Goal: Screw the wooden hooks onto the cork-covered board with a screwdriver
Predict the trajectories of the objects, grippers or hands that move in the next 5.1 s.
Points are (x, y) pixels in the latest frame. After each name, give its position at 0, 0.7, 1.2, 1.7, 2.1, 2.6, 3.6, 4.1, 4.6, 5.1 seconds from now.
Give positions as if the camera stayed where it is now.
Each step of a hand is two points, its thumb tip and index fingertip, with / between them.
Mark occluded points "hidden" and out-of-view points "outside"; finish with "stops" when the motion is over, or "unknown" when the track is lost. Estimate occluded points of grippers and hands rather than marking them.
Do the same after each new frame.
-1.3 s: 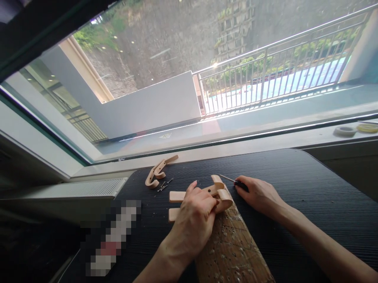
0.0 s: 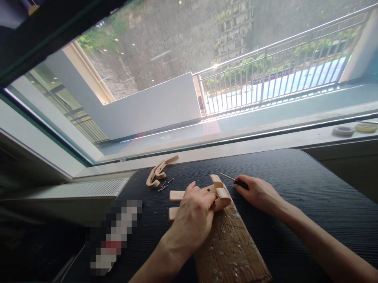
black-handled screwdriver: (237, 182) (229, 190) (229, 190) (230, 191) (230, 191) (229, 190) (230, 190) (231, 196) stops
left hand: (212, 205)/(219, 209) (209, 205)/(218, 207) (209, 198)/(215, 198) (201, 204)/(209, 203) (208, 202)/(217, 202) (208, 202)/(216, 204) (209, 205)/(217, 205) (208, 204)/(213, 206) (211, 204)/(216, 207) (212, 204)/(215, 209)
right hand: (237, 184)/(235, 185) (224, 205)/(219, 199) (225, 207)/(216, 197) (225, 205)/(221, 199) (225, 205)/(223, 200) (224, 205)/(222, 200) (225, 208)/(222, 201) (229, 213)/(221, 204) stops

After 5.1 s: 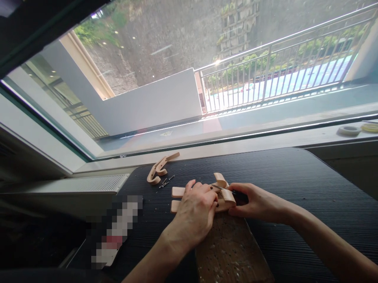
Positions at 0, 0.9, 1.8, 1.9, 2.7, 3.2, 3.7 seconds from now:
right hand: (233, 210)/(225, 202) (227, 201)/(224, 197) stops

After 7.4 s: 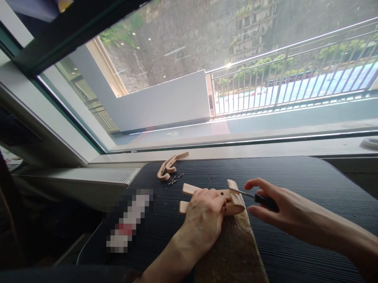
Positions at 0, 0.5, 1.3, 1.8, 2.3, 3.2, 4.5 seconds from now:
black-handled screwdriver: (260, 200) (251, 207) (227, 205) (220, 199) (210, 200) (220, 193) (220, 188)
curved wooden hook: (216, 193) (217, 193) (212, 193) (211, 192) (207, 192) (211, 192) (208, 193)
left hand: (224, 204)/(227, 210) (222, 205)/(225, 207) (219, 207)/(222, 208) (219, 205)/(223, 205) (211, 202)/(220, 206) (219, 208)/(222, 207) (214, 211)/(223, 204)
right hand: (253, 206)/(247, 192) (250, 211)/(245, 213) (227, 206)/(225, 217) (228, 204)/(231, 213) (227, 199)/(226, 210) (223, 198)/(225, 203) (218, 187)/(221, 192)

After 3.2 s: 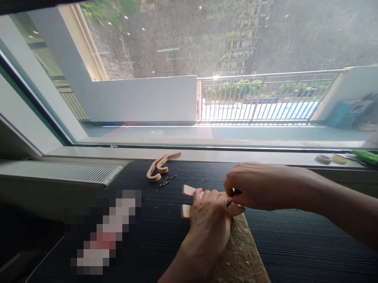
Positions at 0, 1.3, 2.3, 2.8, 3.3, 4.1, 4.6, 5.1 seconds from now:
black-handled screwdriver: (234, 195) (235, 190) (236, 188) (239, 189) (236, 191) (247, 182) (274, 176) (259, 210)
curved wooden hook: (230, 211) (230, 211) (222, 210) (223, 210) (223, 212) (227, 212) (225, 211) (219, 211)
curved wooden hook: (218, 193) (218, 195) (220, 196) (222, 195) (223, 195) (230, 195) (228, 195) (223, 193)
cork-covered board: (233, 249) (233, 249) (225, 241) stops
small metal screw: (227, 206) (227, 208) (227, 208) (227, 208) (227, 208) (227, 208) (224, 208) (222, 195)
left hand: (225, 210)/(228, 209) (224, 213)/(232, 206) (220, 211)/(216, 206) (221, 213)/(218, 212) (220, 213)/(220, 209) (231, 208)/(224, 214) (231, 208)/(223, 214) (224, 190)/(220, 198)
right hand: (240, 200)/(239, 205) (234, 188)/(236, 194) (239, 189)/(229, 182) (238, 191)/(229, 183) (235, 197)/(231, 197) (243, 185)/(243, 182) (261, 170)/(258, 169) (244, 213)/(236, 205)

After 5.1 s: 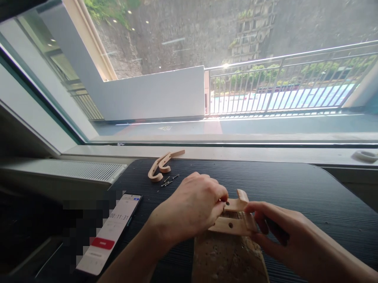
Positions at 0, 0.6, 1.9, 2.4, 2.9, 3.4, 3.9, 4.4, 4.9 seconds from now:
black-handled screwdriver: (276, 230) (272, 233) (275, 234) (275, 233) (301, 231) (250, 211) (246, 213) (247, 214) (247, 210)
curved wooden hook: (223, 226) (224, 223) (242, 228) (242, 230) (239, 230) (235, 232) stops
small metal screw: (224, 210) (224, 205) hidden hidden hidden (234, 227) stops
left hand: (228, 204)/(222, 212) (225, 199)/(222, 209) (239, 223)/(239, 234) (238, 225)/(240, 234) (237, 226)/(237, 232) (235, 229)/(235, 233) (235, 229)/(234, 234) (239, 229)/(234, 234) (236, 230)/(235, 233)
right hand: (254, 231)/(244, 219) (253, 233)/(247, 228) (250, 231)/(253, 234) (249, 230)/(244, 227) (288, 218)/(262, 196) (244, 204)/(240, 209) (240, 205)/(236, 213) (241, 207)/(239, 214) (241, 202)/(243, 211)

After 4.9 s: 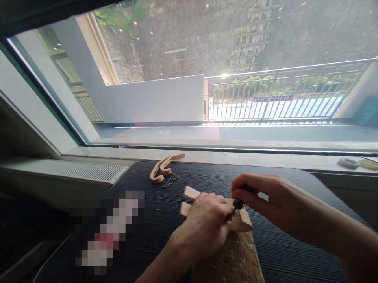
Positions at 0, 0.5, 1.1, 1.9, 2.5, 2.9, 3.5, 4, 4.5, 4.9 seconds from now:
right hand: (236, 194)/(237, 202) (240, 198)/(228, 195) (237, 199)/(227, 199) (233, 198)/(222, 186) (234, 198)/(223, 188) (238, 200)/(221, 186) (242, 201)/(224, 187) (242, 206)/(225, 187) (239, 204)/(224, 185) (241, 200)/(227, 192)

